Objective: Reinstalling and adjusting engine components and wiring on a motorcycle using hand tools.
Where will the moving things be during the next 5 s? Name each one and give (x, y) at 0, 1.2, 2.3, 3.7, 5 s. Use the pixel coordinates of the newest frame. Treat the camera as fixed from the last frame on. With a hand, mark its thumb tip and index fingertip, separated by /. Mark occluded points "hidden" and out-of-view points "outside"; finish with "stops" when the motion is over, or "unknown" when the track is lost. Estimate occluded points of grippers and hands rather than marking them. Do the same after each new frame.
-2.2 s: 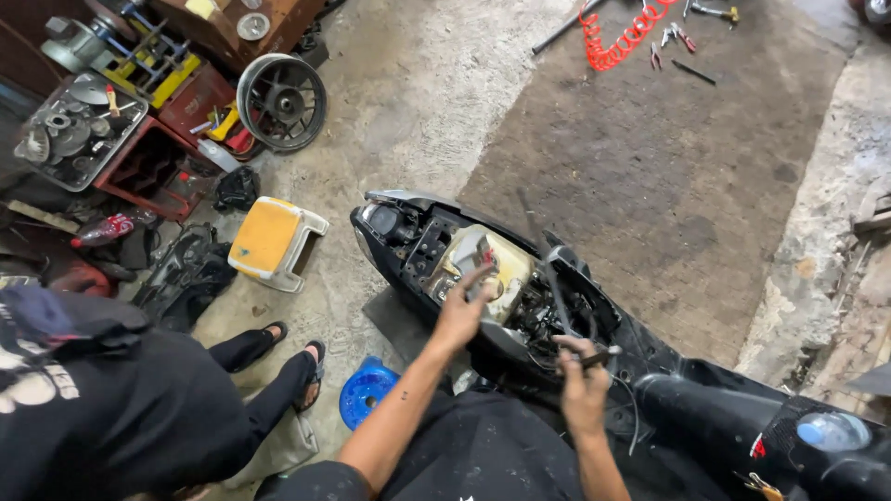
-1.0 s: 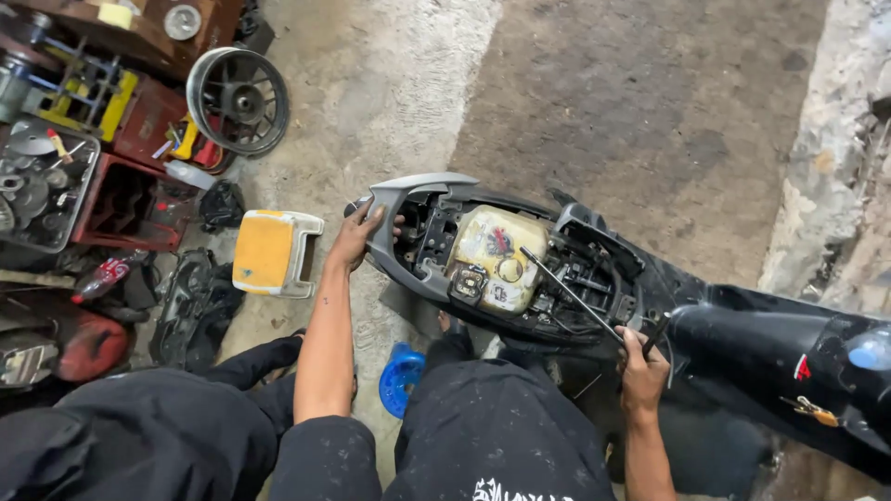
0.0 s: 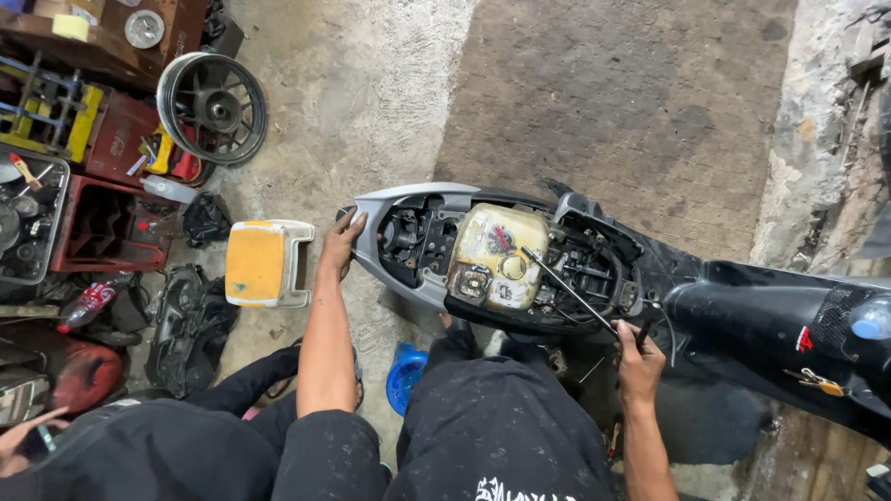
T-handle socket wrench: (576, 296) (574, 294) (610, 296) (559, 303) (553, 268)
left hand: (371, 215)/(359, 206) (380, 222)/(370, 219) (481, 266)/(476, 269) (462, 258)/(465, 255) (374, 257)/(376, 258)
right hand: (620, 323)/(616, 324) (616, 321)/(612, 319) (659, 323)/(652, 319) (614, 319)/(600, 313) (596, 307)/(582, 294)

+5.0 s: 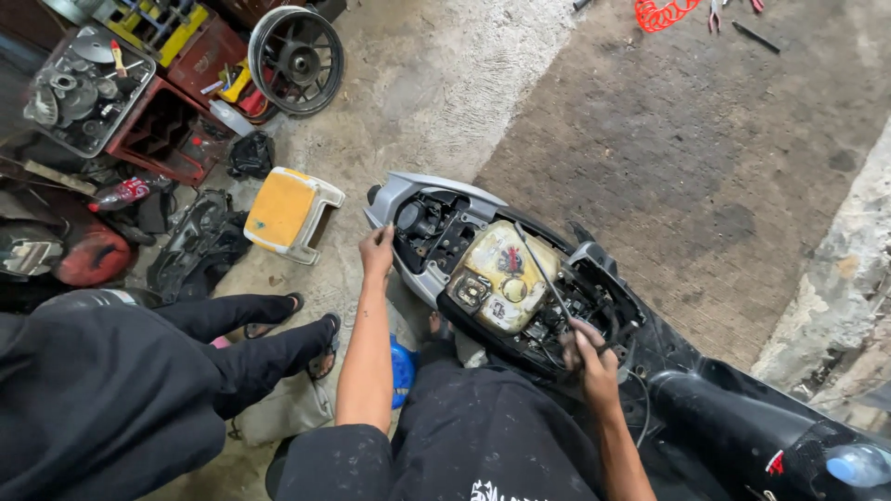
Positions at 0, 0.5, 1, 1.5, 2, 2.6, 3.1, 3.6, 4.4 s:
T-handle socket wrench: (551, 287) (537, 212) (509, 177) (499, 164) (495, 160) stops
left hand: (391, 224)/(393, 227) (393, 223)/(399, 224) (386, 224)/(392, 226) (387, 221)/(391, 223) (389, 223)/(394, 225) (481, 248)/(480, 246) (484, 227)/(477, 222) (483, 222)/(479, 220) (486, 280)/(490, 267)
right hand: (580, 337)/(571, 321) (513, 244)/(511, 228) (496, 204)/(499, 190) (484, 208)/(488, 189) (477, 217)/(487, 188) stops

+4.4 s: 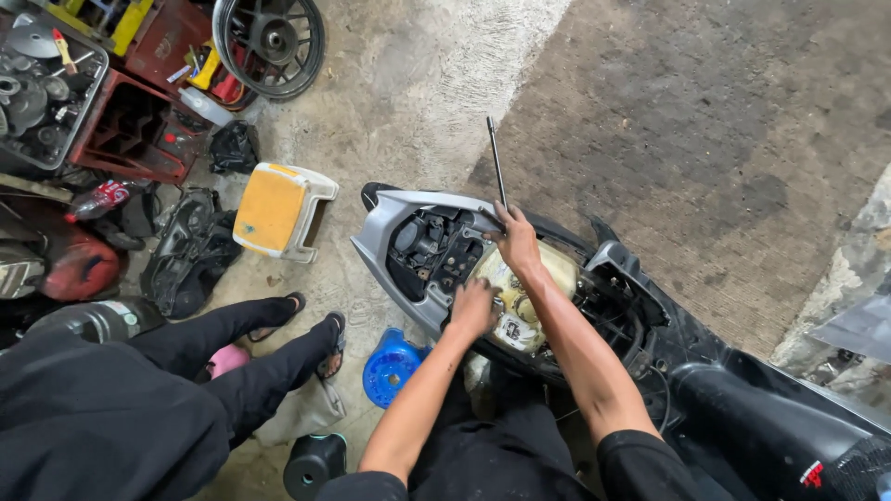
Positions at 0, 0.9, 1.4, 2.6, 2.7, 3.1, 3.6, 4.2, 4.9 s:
left hand: (497, 311)/(501, 295) (482, 315)/(479, 315) (457, 308)/(450, 304) (452, 294)/(454, 293) (450, 294)/(451, 294) (454, 307)/(444, 297) (454, 309)/(442, 300) (452, 308)/(446, 304) (451, 303)/(444, 296)

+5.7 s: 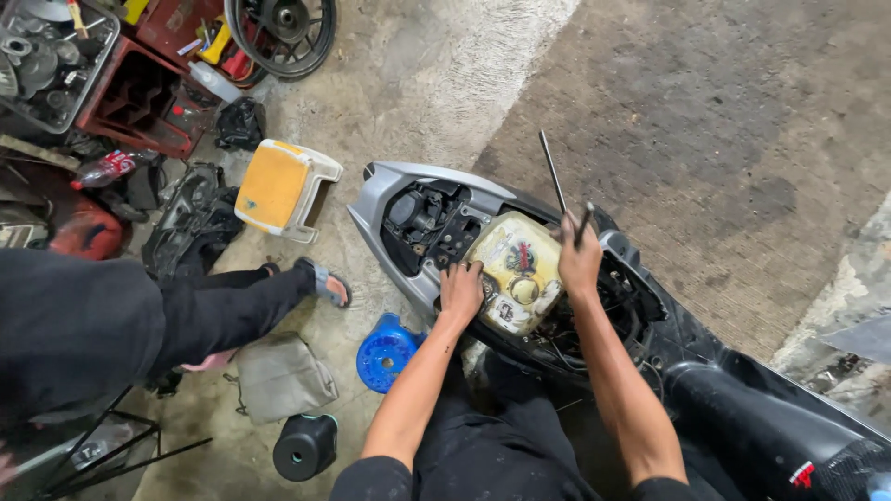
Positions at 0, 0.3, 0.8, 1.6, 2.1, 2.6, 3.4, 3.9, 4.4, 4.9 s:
T-handle socket wrench: (557, 184) (584, 228) (587, 285) (518, 303) (517, 296) (511, 295) (509, 254) (491, 218) (488, 208) (498, 218)
left hand: (481, 277)/(480, 267) (478, 273)/(480, 265) (470, 270)/(465, 266) (464, 231)/(468, 221) (465, 227)/(467, 211) (463, 227)/(463, 226) (473, 219)/(464, 214) (466, 224)/(468, 216) (473, 251)/(473, 236) (459, 221)/(455, 205)
right hand: (565, 223)/(565, 211) (601, 274)/(600, 262) (626, 340)/(619, 326) (576, 365)/(562, 345) (578, 359)/(562, 338) (553, 353)/(543, 334) (535, 287)/(539, 298) (513, 233)/(514, 220) (499, 225)/(509, 210) (531, 230)/(527, 206)

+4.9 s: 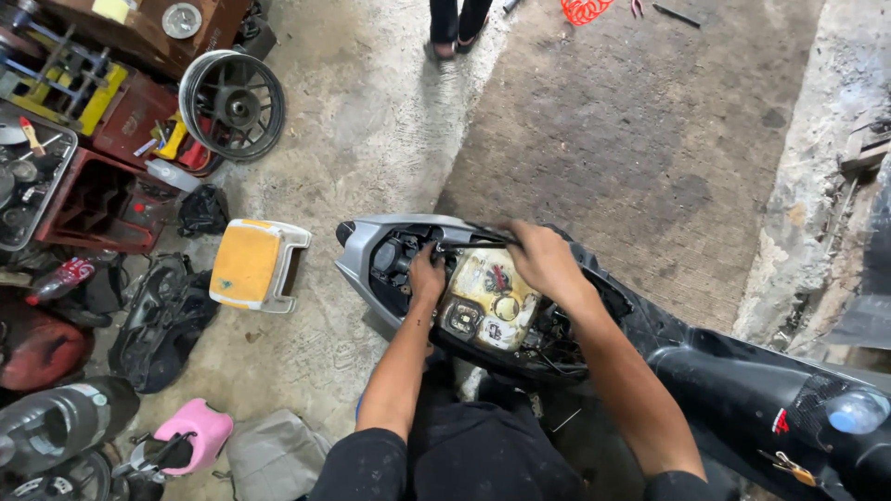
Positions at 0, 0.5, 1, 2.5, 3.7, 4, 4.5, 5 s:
T-handle socket wrench: (476, 245) (521, 268) (557, 300) (540, 333) (497, 328) (488, 324) (461, 358) (476, 331)
left hand: (441, 257)/(434, 243) (477, 317)/(472, 305) (487, 325)/(486, 314) (450, 300)/(450, 295) (442, 304)/(429, 304) (437, 303)/(428, 302) (438, 312)/(452, 306) (450, 311)/(456, 308)
right hand: (508, 246)/(501, 228) (571, 279)/(564, 262) (611, 312)/(599, 304) (603, 350)/(587, 345) (534, 348)/(531, 356) (521, 345)/(512, 347) (493, 378)/(480, 367) (471, 380)/(473, 351)

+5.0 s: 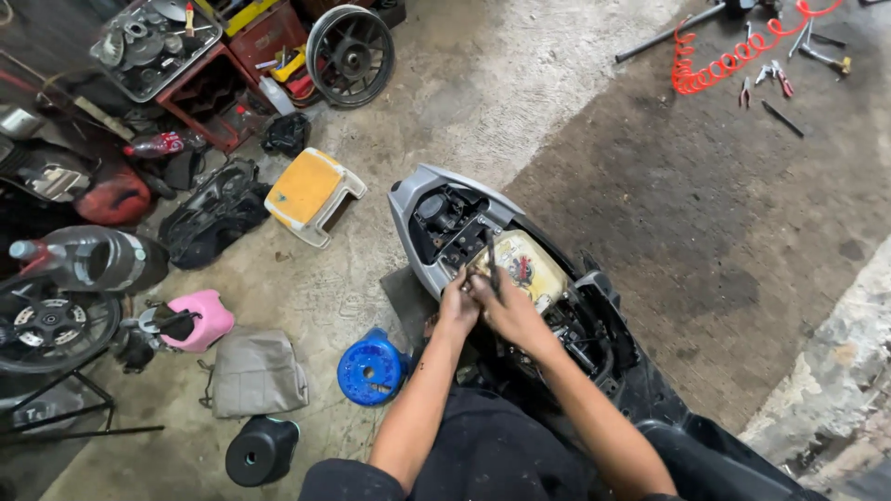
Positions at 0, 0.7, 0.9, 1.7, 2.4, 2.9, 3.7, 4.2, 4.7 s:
T-handle socket wrench: (484, 276) (464, 296) (489, 295) (491, 278) (485, 261) (494, 269) (493, 275) (486, 262) (489, 282)
left hand: (466, 265)/(473, 265) (477, 250)/(479, 260) (484, 261)/(483, 265) (484, 252)/(484, 258) stops
right hand: (468, 284)/(478, 271) (440, 326)/(447, 319) (494, 297)/(497, 265) (505, 287)/(503, 260) (499, 281)/(486, 271) (512, 256)/(522, 256) (494, 266)/(506, 272) (486, 274)/(478, 262) (488, 278)/(493, 273)

